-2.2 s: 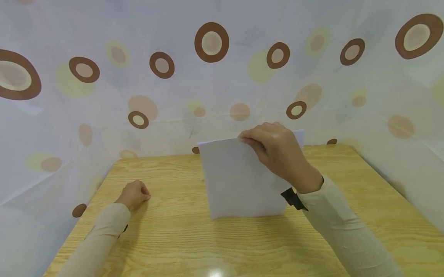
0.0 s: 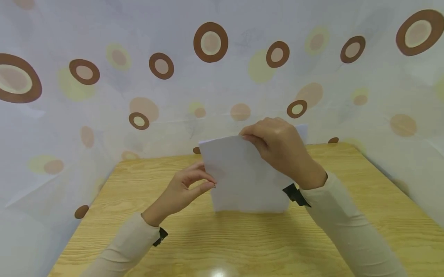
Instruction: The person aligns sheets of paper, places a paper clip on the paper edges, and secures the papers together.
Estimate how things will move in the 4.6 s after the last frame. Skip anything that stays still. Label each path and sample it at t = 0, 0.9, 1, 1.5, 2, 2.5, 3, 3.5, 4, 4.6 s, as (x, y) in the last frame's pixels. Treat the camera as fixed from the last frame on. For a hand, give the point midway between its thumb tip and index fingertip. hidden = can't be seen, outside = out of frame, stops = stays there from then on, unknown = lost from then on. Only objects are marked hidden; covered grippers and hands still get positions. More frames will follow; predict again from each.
small red paper clip: (215, 186) (224, 165) (223, 163) (219, 152) (219, 149) (208, 138) (207, 139) stops
left hand: (219, 184) (228, 164) (227, 161) (223, 151) (223, 147) (213, 137) (213, 136) (213, 138) (213, 139) (210, 141)
right hand: (247, 138) (245, 142) (245, 142) (244, 141) (235, 141) stops

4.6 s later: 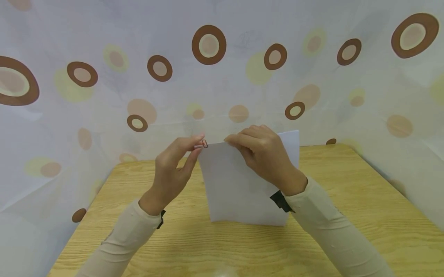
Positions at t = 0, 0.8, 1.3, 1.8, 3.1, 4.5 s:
left hand: (209, 143) (210, 146) (209, 144) (208, 145) (212, 145) (215, 153)
right hand: (234, 143) (234, 144) (234, 144) (234, 144) (234, 145) (299, 136)

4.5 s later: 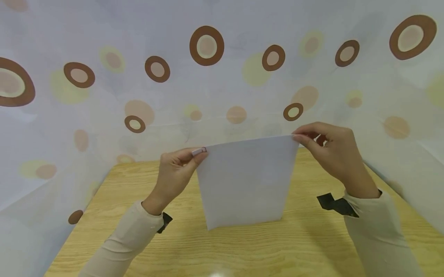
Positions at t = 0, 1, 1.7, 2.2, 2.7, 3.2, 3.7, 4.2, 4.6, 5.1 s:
stack of white paper sheets: (245, 183) (246, 183) (247, 173) (245, 179) (245, 187) (243, 180) (243, 195) (244, 201) stops
small red paper clip: (204, 150) (205, 153) (203, 157) (203, 150) (204, 148) (211, 130) (212, 155) (214, 167) stops
left hand: (212, 155) (216, 168) (218, 172) (219, 178) (219, 194) (219, 197) (218, 204) stops
right hand: (296, 137) (284, 180) (285, 177) (280, 189) (282, 195) (280, 194) (277, 199) stops

